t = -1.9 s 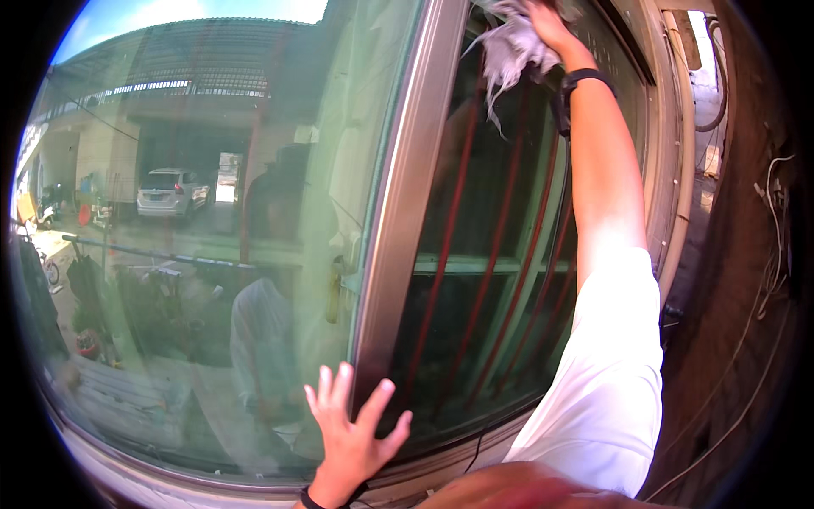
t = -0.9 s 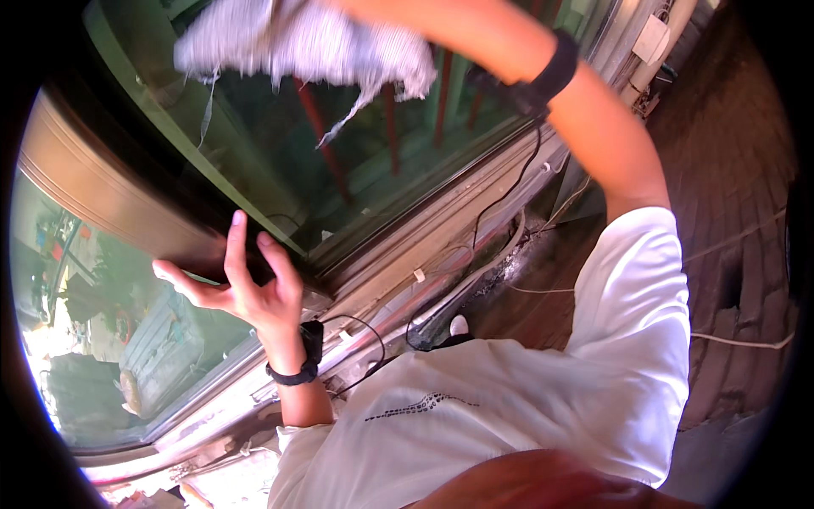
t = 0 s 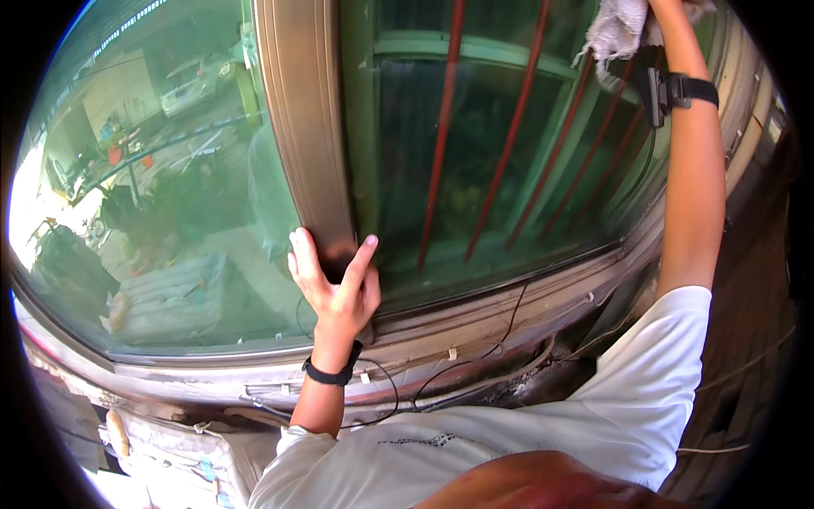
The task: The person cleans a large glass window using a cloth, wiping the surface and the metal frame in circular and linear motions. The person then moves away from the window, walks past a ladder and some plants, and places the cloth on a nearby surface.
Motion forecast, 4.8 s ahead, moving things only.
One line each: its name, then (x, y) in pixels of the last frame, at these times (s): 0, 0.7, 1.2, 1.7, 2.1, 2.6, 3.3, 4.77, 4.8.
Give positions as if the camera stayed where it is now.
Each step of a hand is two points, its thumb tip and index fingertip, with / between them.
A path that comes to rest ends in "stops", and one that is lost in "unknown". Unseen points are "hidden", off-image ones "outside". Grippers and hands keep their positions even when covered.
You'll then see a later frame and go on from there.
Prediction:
frayed light gray cloth: (619, 28) hidden (673, 2) outside (683, 56) (655, 123) (651, 157) (616, 218) (618, 213)
left hand: (356, 263)/(369, 239) (318, 273)/(323, 255) (309, 276)/(315, 249) (344, 262)/(344, 234) (315, 269)/(309, 248) (325, 267)/(319, 249) (295, 273)/(300, 247) (306, 267)/(302, 246) (306, 268)/(302, 246)

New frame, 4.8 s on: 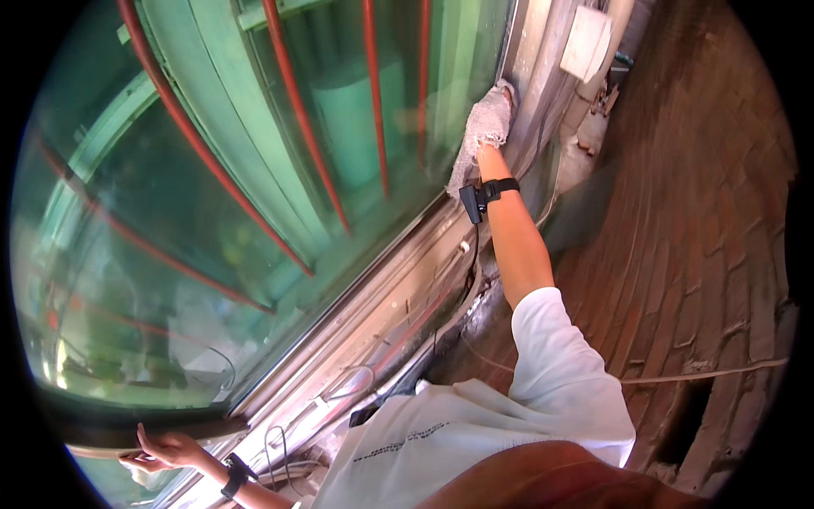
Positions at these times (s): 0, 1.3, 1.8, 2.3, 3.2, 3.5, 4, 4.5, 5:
frayed light gray cloth: (485, 127) (516, 57) (470, 59) outside hidden outside hidden hidden hidden
left hand: (145, 437)/(132, 425) (142, 431)/(125, 421) (360, 224)/(370, 190) (355, 203)/(361, 173) (372, 205)/(372, 175) (392, 201)/(391, 172) (224, 225)/(178, 174) (259, 196)/(155, 145) (245, 257)/(147, 175)
right hand: (497, 91)/(497, 82) (512, 15)/(515, 4) (495, 13)/(507, 1) unknown

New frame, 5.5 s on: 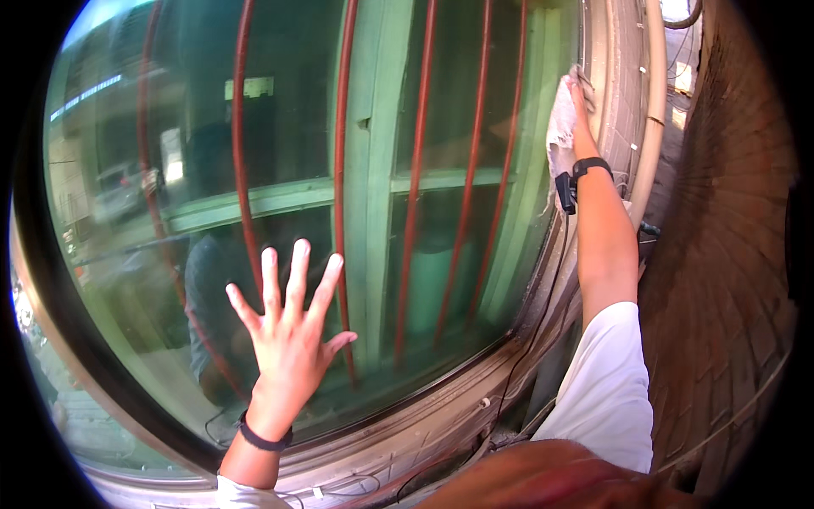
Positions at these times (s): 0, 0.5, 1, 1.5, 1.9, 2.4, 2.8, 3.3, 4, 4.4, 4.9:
frayed light gray cloth: (562, 125) (553, 124) (482, 342) (396, 369) (425, 364) (250, 404) (277, 446) (293, 474) (325, 489) (382, 463) (292, 502)
left hand: (347, 344)/(337, 261) (342, 339)/(315, 253) (356, 329)/(344, 248) (327, 306)/(329, 264) (357, 457)/(368, 446) (285, 446)/(279, 426) (284, 459)/(277, 443) (310, 506)/(314, 499) (193, 468)/(161, 452) (201, 476)/(172, 459) (204, 496)/(185, 466)
right hand: (570, 80)/(576, 69) (563, 91)/(573, 74) (504, 302)/(518, 300) (374, 376)/(386, 353) (438, 327)/(467, 318) (269, 426)/(266, 398) (284, 467)/(294, 446) (308, 470)/(306, 445) (329, 478)/(319, 462) (382, 452)/(379, 435) (292, 487)/(298, 485)

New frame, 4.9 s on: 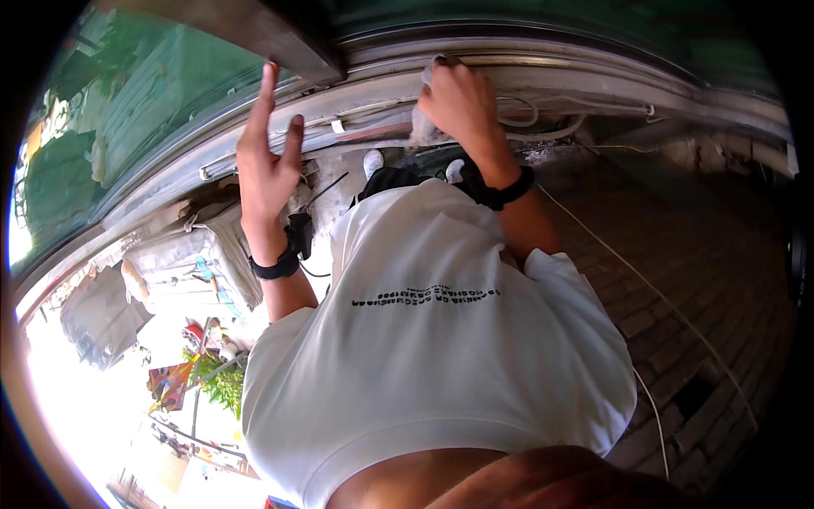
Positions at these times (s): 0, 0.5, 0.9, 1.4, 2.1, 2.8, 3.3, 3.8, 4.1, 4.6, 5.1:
frayed light gray cloth: (424, 112) (538, 95) (359, 116) (461, 104) (480, 99) (433, 100) (501, 94) (523, 98) (491, 84) (520, 93) (424, 101)
left hand: (296, 115)/(270, 65) (249, 124)/(248, 98) (258, 123)/(255, 96) (257, 123)/(252, 100) (260, 123)/(254, 101) (261, 117)/(262, 102) (257, 118)/(261, 107) (222, 39)/(153, 41) outside outside/(158, 3) outside/(155, 9)
right hand: (433, 88)/(441, 87) (552, 78)/(557, 64) (363, 105)/(366, 86) (467, 81)/(474, 63) (486, 74)/(485, 56) (438, 70)/(445, 59) (514, 69)/(528, 64) (541, 74)/(547, 62) (492, 71)/(498, 73) (530, 75)/(531, 69) (425, 81)/(428, 73)

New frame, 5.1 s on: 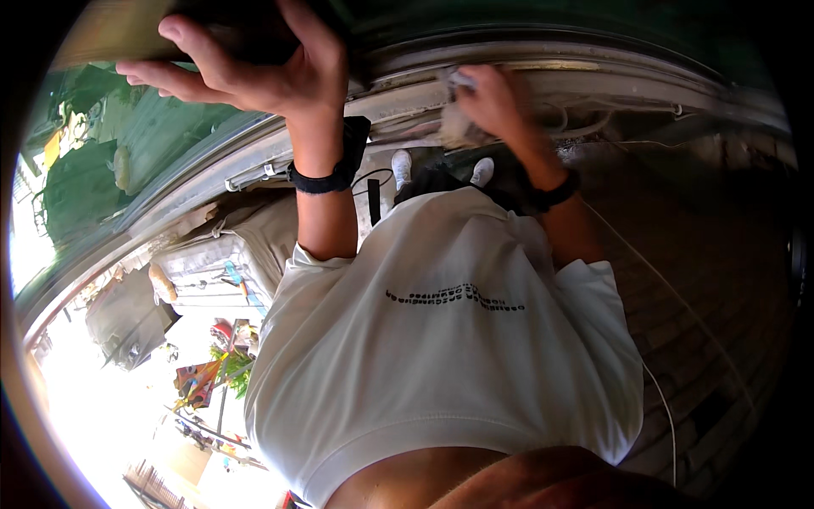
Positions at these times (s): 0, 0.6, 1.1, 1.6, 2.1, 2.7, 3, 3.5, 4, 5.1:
frayed light gray cloth: (455, 108) (505, 97) (509, 100) (549, 95) (525, 105) (559, 100) (641, 100) (586, 100) (662, 100) (654, 108)
left hand: outside/(159, 32) outside/(174, 19) outside/(177, 15) outside/(172, 20) (301, 13)/(189, 32) (546, 85)/(567, 80) (550, 97)/(573, 92) (573, 96)/(589, 82) (564, 81)/(600, 77) (567, 78)/(591, 79)
right hand: (456, 87)/(459, 79) (519, 87)/(522, 71) (527, 90)/(521, 72) (566, 89)/(560, 72) (541, 90)/(542, 75) (576, 92)/(578, 82) (654, 94)/(655, 84) (592, 75)/(598, 84) (669, 85)/(674, 92) (670, 87)/(679, 91)

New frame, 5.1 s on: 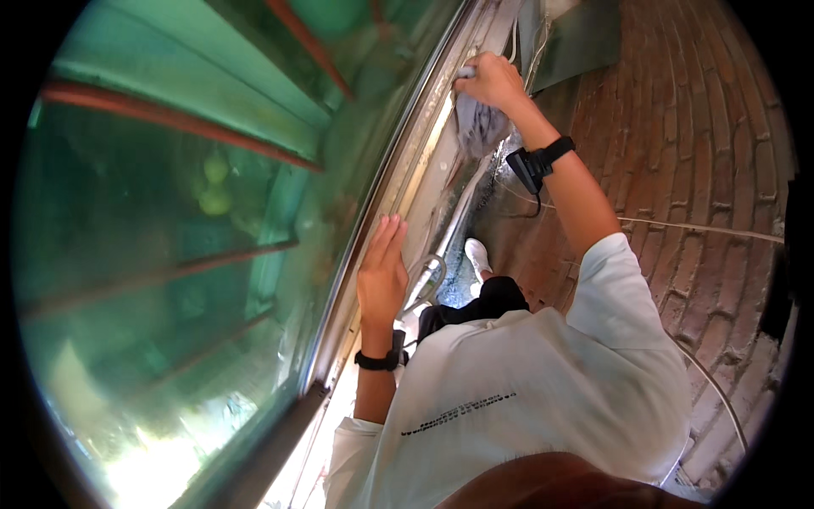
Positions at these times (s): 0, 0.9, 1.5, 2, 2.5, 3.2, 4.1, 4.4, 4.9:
frayed light gray cloth: (476, 117) (490, 69) (497, 52) (498, 26) (501, 25) (490, 65) (482, 83) (426, 221) (466, 143)
left hand: (394, 250)/(404, 225) (390, 254)/(398, 232) (392, 253)/(402, 231) (396, 252)/(405, 231) (393, 251)/(403, 230) (396, 252)/(404, 228) (397, 251)/(408, 222) (396, 245)/(406, 221) (392, 311)/(393, 297)
right hand: (458, 83)/(467, 65) (483, 35)/(485, 25) (495, 23)/(503, 22) (503, 14)/(506, 13) (503, 6)/(508, 6) (488, 41)/(493, 34) (479, 69)/(480, 60) (431, 194)/(427, 184) (454, 126)/(454, 111)

